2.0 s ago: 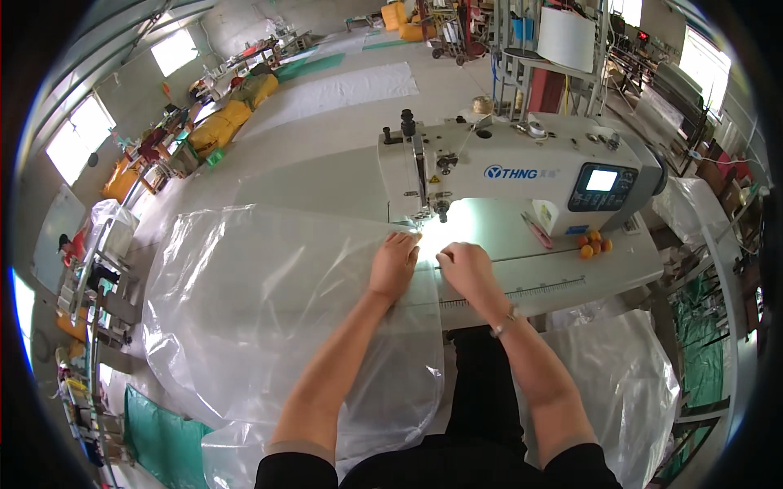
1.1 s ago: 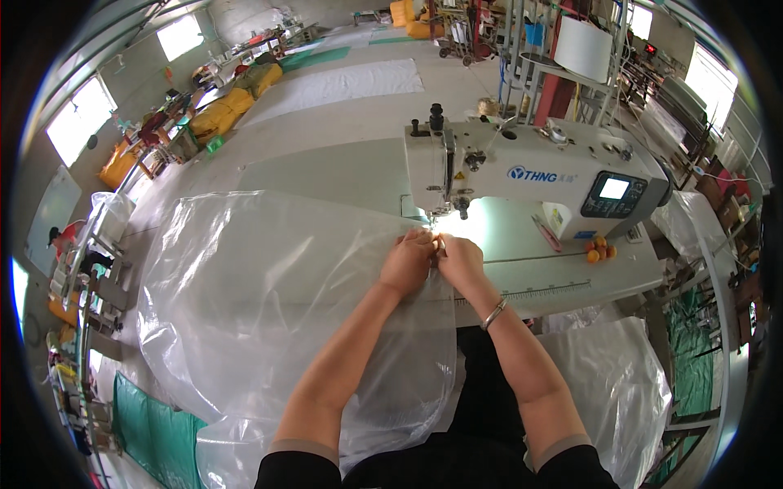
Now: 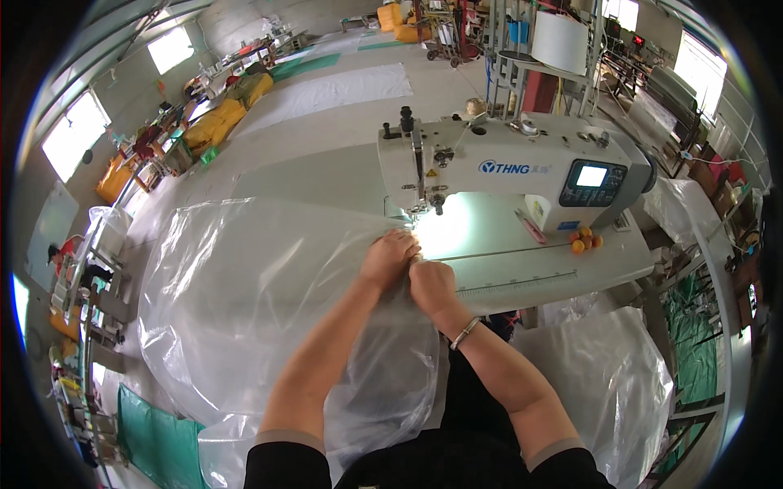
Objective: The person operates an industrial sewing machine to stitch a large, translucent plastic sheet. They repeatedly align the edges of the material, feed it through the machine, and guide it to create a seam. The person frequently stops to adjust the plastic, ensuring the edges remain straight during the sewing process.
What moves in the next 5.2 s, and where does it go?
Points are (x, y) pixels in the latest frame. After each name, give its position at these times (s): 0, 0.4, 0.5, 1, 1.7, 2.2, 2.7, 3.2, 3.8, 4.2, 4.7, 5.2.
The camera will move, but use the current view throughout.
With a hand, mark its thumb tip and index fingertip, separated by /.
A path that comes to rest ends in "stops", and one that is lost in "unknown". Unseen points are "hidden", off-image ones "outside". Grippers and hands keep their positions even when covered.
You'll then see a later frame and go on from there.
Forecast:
large translucent plastic sheet: (281, 315) (283, 316) (282, 315) (283, 317) (282, 314) (284, 323) (258, 357) (257, 362) (256, 346) (256, 344) (280, 349) (279, 343)
left hand: (418, 250)/(416, 243) (414, 252)/(412, 244) (414, 252)/(412, 244) (413, 255)/(410, 246) (410, 246)/(410, 240) (377, 413)/(389, 383) (377, 436)/(361, 411) (410, 416)/(409, 386) (396, 407)/(396, 396) (385, 417)/(384, 407) (396, 431)/(397, 425) (410, 434)/(397, 437)
right hand: (417, 272)/(419, 272) (414, 272)/(415, 267) (414, 272)/(416, 262) (415, 274)/(414, 269) (415, 263)/(416, 266) (432, 273)/(434, 259) (416, 362)/(412, 354) (394, 398)/(386, 389) (401, 406)/(397, 398) (392, 432)/(383, 429) (389, 470)/(392, 464) (418, 346)/(403, 352)

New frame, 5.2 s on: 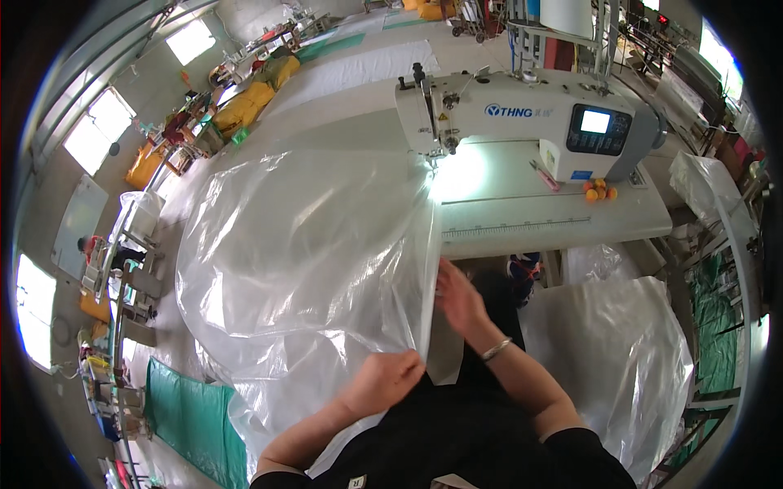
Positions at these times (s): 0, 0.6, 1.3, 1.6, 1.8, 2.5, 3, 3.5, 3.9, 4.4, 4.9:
large translucent plastic sheet: (306, 275) (312, 265) (307, 255) (305, 259) (310, 262) (309, 250) (306, 244) (310, 253) (315, 266) (313, 267) (319, 275)
left hand: (424, 368)/(412, 372) (441, 375)/(432, 374) (435, 310)/(430, 312) (437, 276)/(434, 276) (453, 267)/(455, 269) (429, 222)/(436, 211) (427, 185)/(428, 177) (362, 338)/(369, 291) (267, 311)/(277, 274) (315, 410)/(320, 395) (328, 408)/(325, 403)
right hand: (438, 284)/(424, 291) (446, 211)/(454, 210) (448, 223)/(450, 219) (444, 217)/(446, 216) (448, 209)/(449, 208) (443, 233)/(447, 233) (437, 202)/(442, 202) (408, 320)/(403, 293) (451, 317)/(443, 322) (396, 368)/(389, 367) (436, 358)/(435, 356)

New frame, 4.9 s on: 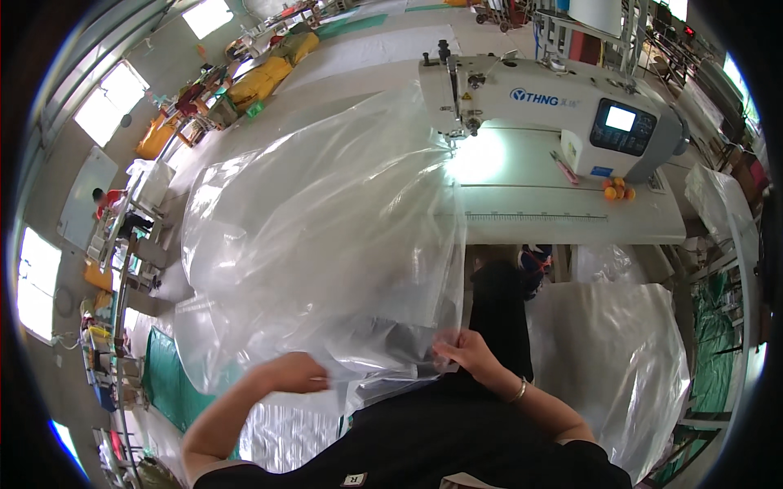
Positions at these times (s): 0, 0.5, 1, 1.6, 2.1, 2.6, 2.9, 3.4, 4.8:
large translucent plastic sheet: (324, 251) (323, 250) (314, 249) (323, 245) (318, 220) (313, 214) (310, 233) (303, 244) (321, 207)
left hand: (325, 388)/(322, 383) (436, 314)/(433, 306) (419, 322)/(415, 315) (451, 337)/(450, 333) (443, 283)/(440, 280) (446, 221)/(443, 221) (475, 231)/(478, 220) (450, 230)/(456, 217) (443, 193)/(446, 183)
right hand: (438, 343)/(437, 342) (429, 345)/(436, 344) (459, 283)/(449, 286) (459, 211)/(465, 204) (456, 207)/(463, 195) (453, 182)/(456, 181) (474, 189)/(478, 188) (470, 243)/(476, 227) (458, 209)/(458, 201)

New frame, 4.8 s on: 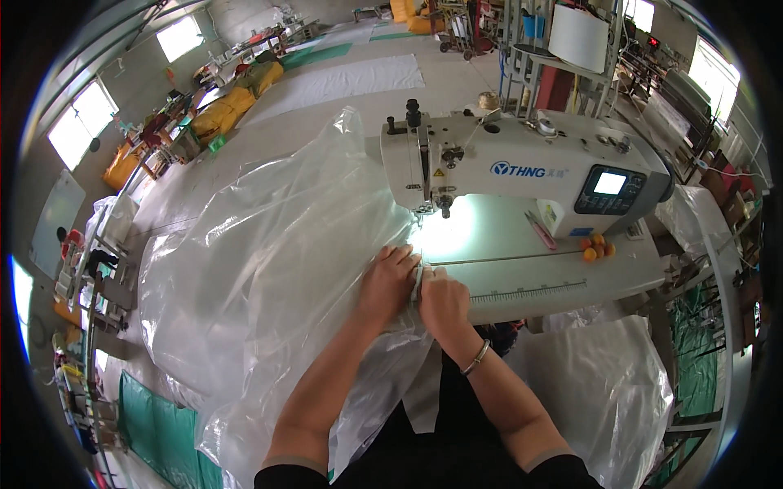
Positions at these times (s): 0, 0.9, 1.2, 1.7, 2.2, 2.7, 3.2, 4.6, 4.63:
large translucent plastic sheet: (281, 287) (269, 283) (272, 287) (271, 292) (272, 282) (273, 279) (272, 284) (266, 287) (265, 288)
pink thread snips: (541, 231) (541, 231) (541, 231) (541, 231) (541, 231) (541, 231) hidden (419, 228) (419, 229)
left hand: (413, 269)/(416, 257) (410, 240)/(411, 225) (414, 271)/(413, 251) (436, 268)/(426, 246) (437, 270)/(428, 246) (438, 274)/(429, 249) (436, 273)/(427, 249) (379, 243)/(376, 242) (381, 243)/(377, 242)
right hand: (428, 284)/(428, 274) (429, 262)/(430, 252) (435, 292)/(436, 275) (443, 274)/(448, 273) (451, 199)/(450, 216) (452, 198)/(449, 214) (510, 225)/(517, 219) (415, 245)/(417, 234) (416, 245)/(418, 235)

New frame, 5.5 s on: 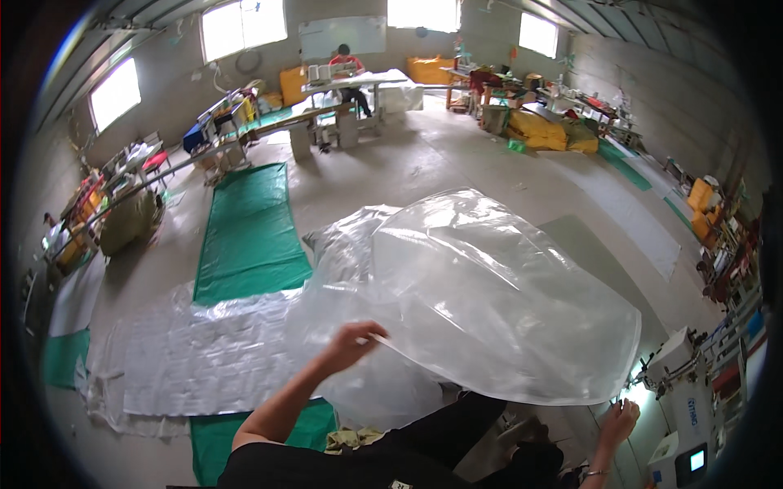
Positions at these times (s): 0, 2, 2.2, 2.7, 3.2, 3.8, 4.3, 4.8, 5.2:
large translucent plastic sheet: (483, 300) (348, 291) (339, 298) (329, 284) (305, 225) (463, 316) (474, 392) (511, 398) (553, 441)
pink thread snips: (615, 402) (619, 405) (619, 404) (619, 408) (619, 413) (619, 413) (619, 413) (618, 401) (640, 418)
left hand: (378, 348)/(389, 341) (447, 305)/(445, 271) (438, 274)/(450, 245) (320, 196)/(318, 183) (227, 139)/(221, 124) (302, 225)/(299, 204) (397, 387)/(410, 376) (542, 329)/(547, 310) (573, 408)/(603, 399)
right hand: (620, 406)/(626, 402) (621, 408)/(631, 401) (623, 405)/(633, 398) (622, 406)/(633, 398) (508, 351)/(533, 323) (685, 318)/(682, 294) (548, 487)/(550, 484) (611, 422)/(617, 415) (635, 409)/(624, 394)

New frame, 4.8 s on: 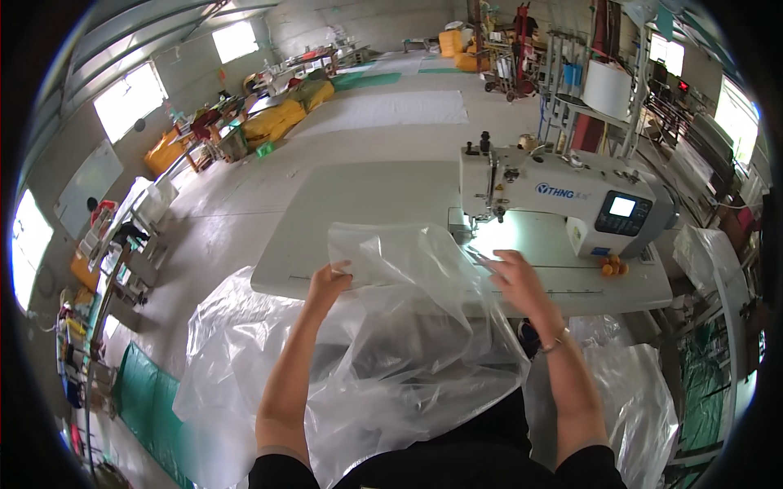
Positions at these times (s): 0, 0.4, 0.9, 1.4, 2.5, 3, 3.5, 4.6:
large translucent plastic sheet: (385, 348) (401, 372) (474, 339) (479, 371) (464, 351) (491, 326) (459, 320) (179, 381)
smaller translucent plastic panel: (618, 410) (618, 410) (618, 410) (618, 410) (618, 410) (623, 418) (584, 431) (403, 297)
pink thread snips: (480, 257) (524, 242) (524, 242) (524, 242) (524, 242) (524, 242) (524, 242) hidden
left hand: (353, 279)/(346, 260) (401, 326)/(418, 295) (337, 338)/(340, 312) (363, 353)/(362, 338) (312, 277)/(311, 250) (452, 287)/(460, 251) (521, 333)/(535, 302) (141, 363)/(134, 355)
right hand: (495, 275)/(492, 266) (485, 257)/(464, 255) (690, 288)/(681, 271) (685, 334)/(682, 322) (584, 327)/(588, 327) (569, 416)/(592, 405) (623, 456)/(613, 459) (310, 363)/(283, 325)

